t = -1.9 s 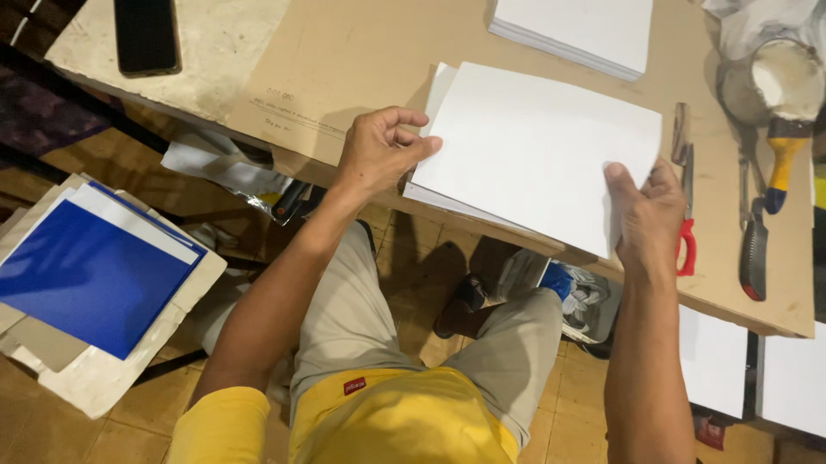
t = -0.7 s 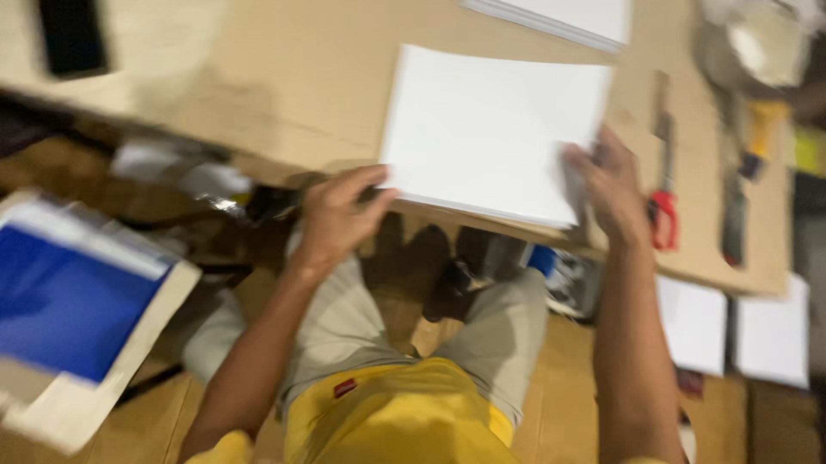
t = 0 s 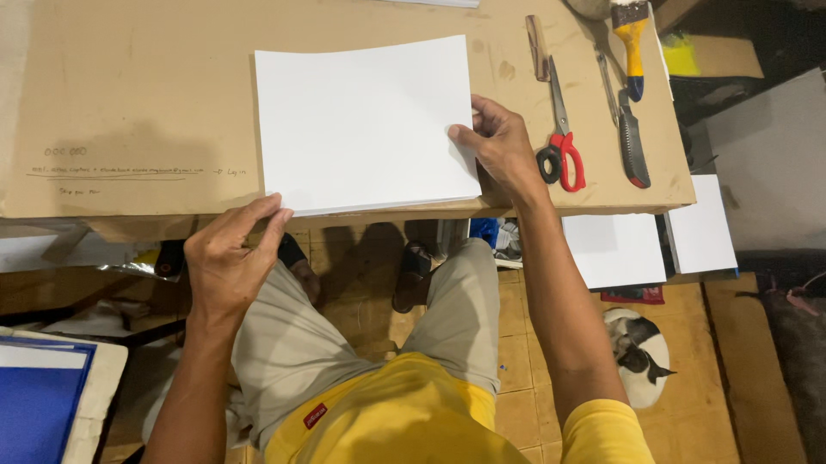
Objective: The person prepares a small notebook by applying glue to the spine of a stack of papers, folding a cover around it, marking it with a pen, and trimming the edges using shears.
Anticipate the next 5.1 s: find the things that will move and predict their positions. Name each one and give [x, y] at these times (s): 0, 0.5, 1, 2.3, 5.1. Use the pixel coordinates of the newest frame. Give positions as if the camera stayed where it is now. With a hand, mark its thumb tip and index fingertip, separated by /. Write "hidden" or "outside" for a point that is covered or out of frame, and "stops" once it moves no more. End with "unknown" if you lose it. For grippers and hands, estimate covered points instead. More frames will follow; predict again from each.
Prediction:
stack of white paper being bound: [366, 125] [371, 128] [391, 127] [379, 121] [379, 121]
left hand: [289, 211]/[282, 201] [288, 214]/[285, 203] [282, 210]/[287, 203] [179, 377]/[197, 395] outside/[186, 420]
right hand: [446, 134]/[458, 102] [469, 201]/[468, 196] [473, 195]/[474, 192] [508, 170]/[505, 174] unknown

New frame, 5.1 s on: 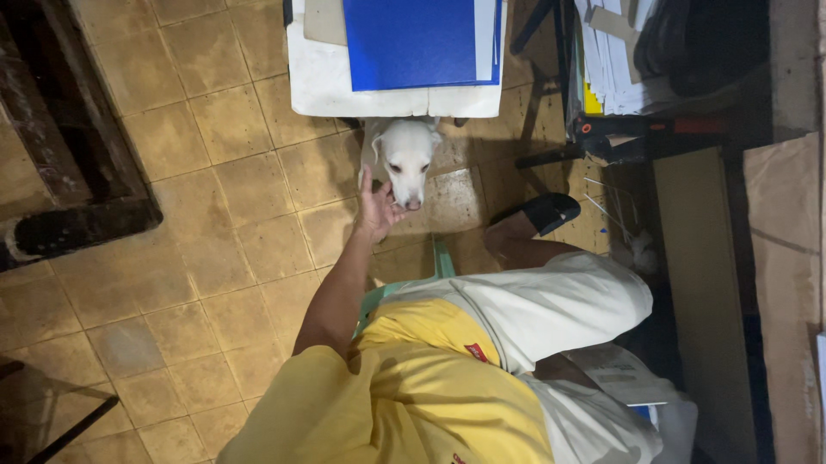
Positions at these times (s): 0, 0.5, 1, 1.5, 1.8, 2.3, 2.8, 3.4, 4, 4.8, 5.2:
stack of white paper being bound: [822, 367] [822, 367] [822, 367] [822, 367] outside outside outside outside outside outside outside
left hand: [362, 164]/[400, 173] [390, 156]/[390, 168] [391, 139]/[376, 119] outside outside outside [820, 386]/outside outside outside outside outside

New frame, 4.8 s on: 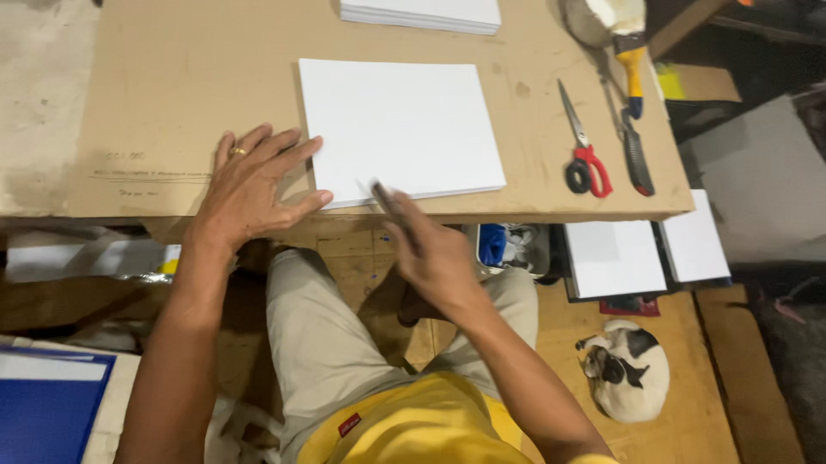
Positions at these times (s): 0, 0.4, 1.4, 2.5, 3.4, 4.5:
stack of white paper being bound: [400, 130] [396, 132] [401, 131] [403, 129] [407, 129] [411, 113]
brown comb: [394, 213] [494, 183] [424, 194] [576, 162] stops
left hand: [324, 200]/[321, 144] [326, 199]/[320, 143] [326, 204]/[320, 143] [351, 205]/[346, 192] [346, 208]/[342, 197] [413, 146]/[417, 141]
right hand: [390, 232]/[389, 198] [493, 205]/[490, 167] [430, 226]/[426, 184] [472, 196]/[473, 186] [450, 199]/[444, 196] [597, 168]/[596, 165]

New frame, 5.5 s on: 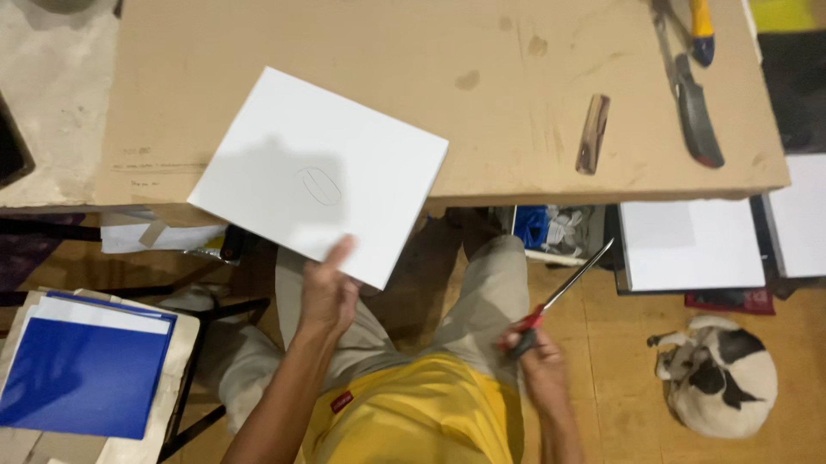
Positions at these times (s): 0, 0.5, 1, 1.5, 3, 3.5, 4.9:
stack of white paper being bound: [320, 175] [400, 176] [391, 174] [396, 173] [404, 201] [406, 202] [403, 233]
red and black handled shears: [539, 312] [503, 321] [486, 312] [483, 311] [485, 319] [490, 320] [494, 316]
left hand: [348, 237]/[350, 224] [465, 236]/[458, 222] [462, 261]/[454, 245] [468, 257]/[459, 241] [442, 264]/[410, 237] [441, 266]/[417, 245] [437, 300]/[415, 273]
right hand: [512, 338]/[514, 329] [490, 362]/[473, 353] [479, 355]/[463, 350] [468, 347]/[460, 350] [467, 359]/[469, 363] [479, 364]/[475, 369] [469, 342]/[459, 332]

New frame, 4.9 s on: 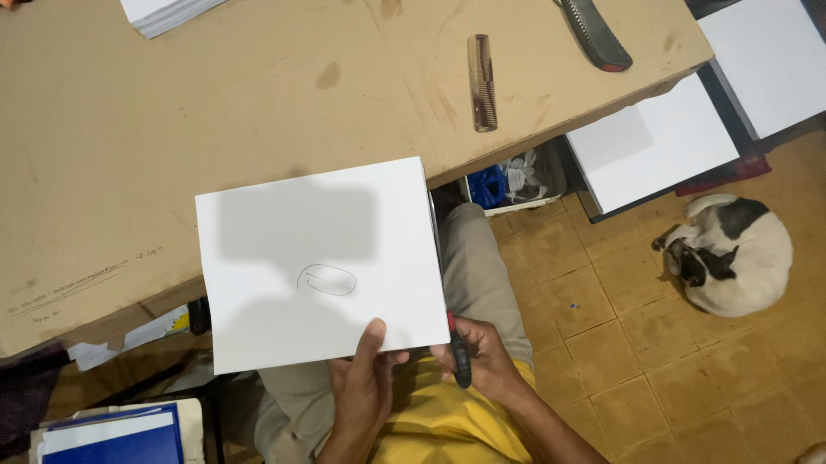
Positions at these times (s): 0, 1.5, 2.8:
stack of white paper being bound: [321, 267] [318, 283] [304, 232]
left hand: [378, 324]/[354, 298] [370, 351]/[339, 314] [368, 288]/[355, 298]
right hand: [432, 348]/[422, 338] [426, 345]/[430, 353] [430, 358]/[445, 367]

